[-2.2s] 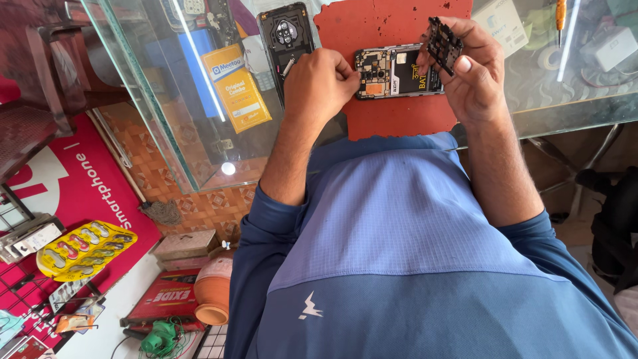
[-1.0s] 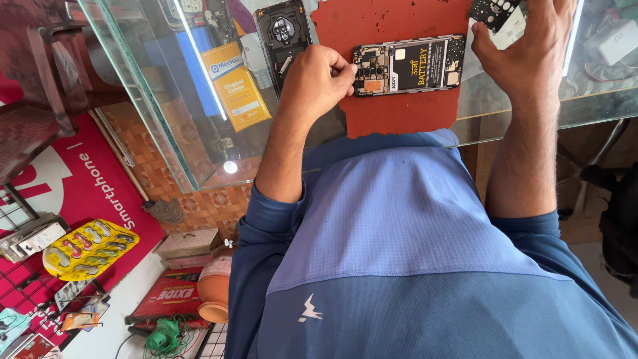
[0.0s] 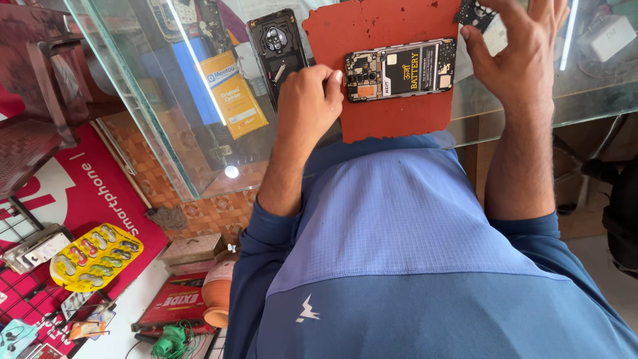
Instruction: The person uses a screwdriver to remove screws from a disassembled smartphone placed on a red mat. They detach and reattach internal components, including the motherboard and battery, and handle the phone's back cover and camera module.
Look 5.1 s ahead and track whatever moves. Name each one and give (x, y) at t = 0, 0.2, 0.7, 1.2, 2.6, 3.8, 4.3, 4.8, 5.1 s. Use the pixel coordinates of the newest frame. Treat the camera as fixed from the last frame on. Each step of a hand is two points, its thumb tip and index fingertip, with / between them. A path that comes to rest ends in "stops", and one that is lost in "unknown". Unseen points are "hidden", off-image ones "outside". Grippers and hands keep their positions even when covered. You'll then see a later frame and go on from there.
opened smartphone with exposed battery: (401, 71) (401, 71) (398, 70) (380, 65) (403, 94) (393, 74) (384, 70) (338, 60) (339, 68)
left hand: (340, 70)/(336, 88) (333, 73)/(332, 87) (342, 81)/(320, 54) (375, 76)/(375, 50) (408, 98)/(415, 70) (389, 81)/(390, 62) (381, 71)/(380, 51) (295, 47)/(295, 35) (304, 66)/(296, 57)
right hand: (474, 40)/(489, 8) (419, 100)/(430, 36) (393, 98)/(405, 35) (384, 93)/(420, 27) (420, 90)/(425, 87) (404, 73)/(419, 55) (438, 62)/(445, 34) (498, 36)/(517, 0) (477, 36)/outside

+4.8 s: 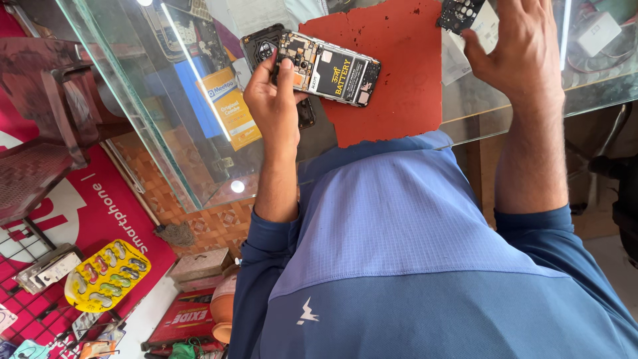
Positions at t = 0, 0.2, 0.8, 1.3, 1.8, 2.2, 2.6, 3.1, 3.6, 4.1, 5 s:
opened smartphone with exposed battery: (328, 70) (329, 76) (371, 83) (365, 82) stops
small black motherboard cover plate: (460, 13) (455, 13) (404, 51) (343, 83) (342, 82) (344, 82) (344, 82) (344, 82) (343, 83) (345, 81) (446, 15)
left hand: (287, 60)/(287, 49) (297, 77)/(289, 70) (336, 98)/(324, 82) (319, 105)/(323, 89) (321, 107)/(324, 93) (330, 95)/(331, 75) (331, 95)/(331, 75) (333, 95)/(329, 78) (326, 94)/(323, 72) (329, 90)/(326, 75) (325, 97)/(334, 79)
right hand: (480, 39)/(494, 4) (460, 40)/(476, 3) (417, 83)/(423, 41) (359, 110)/(350, 67) (352, 105)/(347, 64) (350, 103)/(347, 66) (352, 103)/(347, 68) (351, 104)/(348, 68) (350, 109)/(348, 63) (350, 106)/(353, 63) (458, 32)/(450, 5)

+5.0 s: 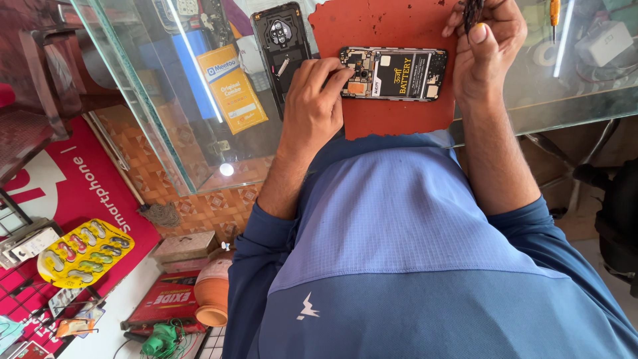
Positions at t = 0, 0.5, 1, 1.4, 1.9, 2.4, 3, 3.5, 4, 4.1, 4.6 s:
small black motherboard cover plate: (473, 13) (466, 15) (392, 55) (360, 74) (352, 78) (344, 80) (346, 104) stops
orange precision screwdriver: (554, 12) (554, 12) (554, 12) (554, 12) (554, 12) (554, 12) (554, 12) outside (554, 13) (522, 46) (415, 126)
left hand: (335, 88)/(347, 70) (342, 85)/(350, 71) (318, 91)/(334, 71) (331, 92)/(334, 60) (343, 93)/(347, 70) (343, 99)/(346, 71) (278, 75)/(276, 61) (276, 62)/(273, 57) (280, 60)/(274, 62) (275, 58)/(270, 60) (317, 118)/(293, 106)
right hand: (483, 32)/(475, 3) (472, 35)/(469, 5) (390, 81)/(415, 40) (360, 99)/(371, 56) (361, 100)/(363, 57) (361, 108)/(364, 40) (386, 88)/(385, 33) (532, 14)/(536, 5) (539, 18)/(556, 8) (510, 44)/(554, 21) (417, 123)/(423, 117)

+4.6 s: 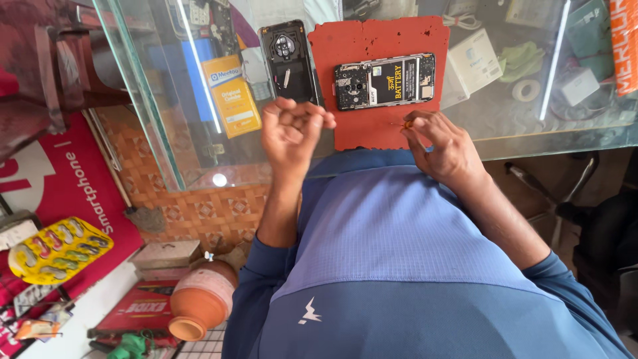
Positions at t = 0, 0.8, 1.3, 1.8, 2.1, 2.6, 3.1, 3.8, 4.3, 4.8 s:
opened smartphone with exposed battery: (385, 82) (385, 82) (385, 82) (385, 82) (405, 74) stops
orange precision screwdriver: (409, 125) (419, 129) (400, 125) (399, 96) (428, 84) (417, 83) (419, 79) (416, 74) stops
left hand: (318, 116)/(296, 101) (374, 133)/(343, 113) (374, 128)/(346, 110) (381, 103)/(362, 79) (357, 93)/(355, 78) (369, 102)/(378, 89) (384, 108)/(375, 62) (382, 108)/(378, 73) (381, 107)/(376, 73) (384, 108)/(384, 86)
right hand: (410, 132)/(416, 126) (400, 137)/(444, 142) (393, 132)/(426, 136) (398, 105)/(424, 101) (424, 95)/(458, 87) (416, 95)/(446, 83) (413, 91)/(447, 74) (413, 91)/(447, 60) stops

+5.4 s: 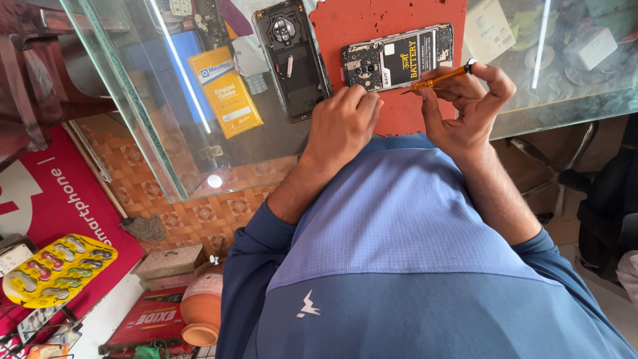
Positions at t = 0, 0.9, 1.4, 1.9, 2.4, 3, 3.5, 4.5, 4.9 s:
orange precision screwdriver: (439, 78) (453, 90) (445, 78) (442, 80) (447, 77) (447, 77) (451, 81) (427, 118) (419, 122)
left hand: (382, 103)/(373, 100) (361, 109)/(343, 97) (372, 116)/(359, 105) (372, 116)/(360, 107) (373, 117)/(361, 107) (374, 116)/(362, 107) (375, 116)/(362, 107) (379, 120)/(350, 114) (380, 122)/(350, 115)
right hand: (427, 89)/(473, 67) (437, 95)/(491, 81) (434, 86)/(482, 62) (437, 88)/(481, 64) (435, 85)/(486, 57) (439, 87)/(488, 58) (439, 88)/(488, 63) (417, 121)/(466, 116) (406, 126)/(449, 125)

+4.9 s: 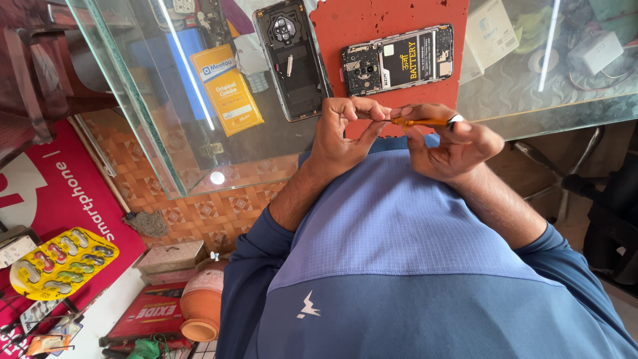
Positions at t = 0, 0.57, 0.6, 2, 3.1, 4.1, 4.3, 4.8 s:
orange precision screwdriver: (424, 123) (402, 82) (401, 82) (399, 82) (398, 88) (389, 85) (403, 85) (398, 88)
left hand: (384, 121)/(355, 114) (367, 91)/(368, 78) (365, 93)/(369, 78) (367, 85)/(372, 74) stops
right hand: (410, 126)/(454, 126) (397, 89)/(419, 80) (397, 89)/(419, 80) (390, 91)/(413, 80) (379, 89)/(410, 77) (384, 94)/(407, 81) (383, 94)/(417, 85) (387, 92)/(408, 82)

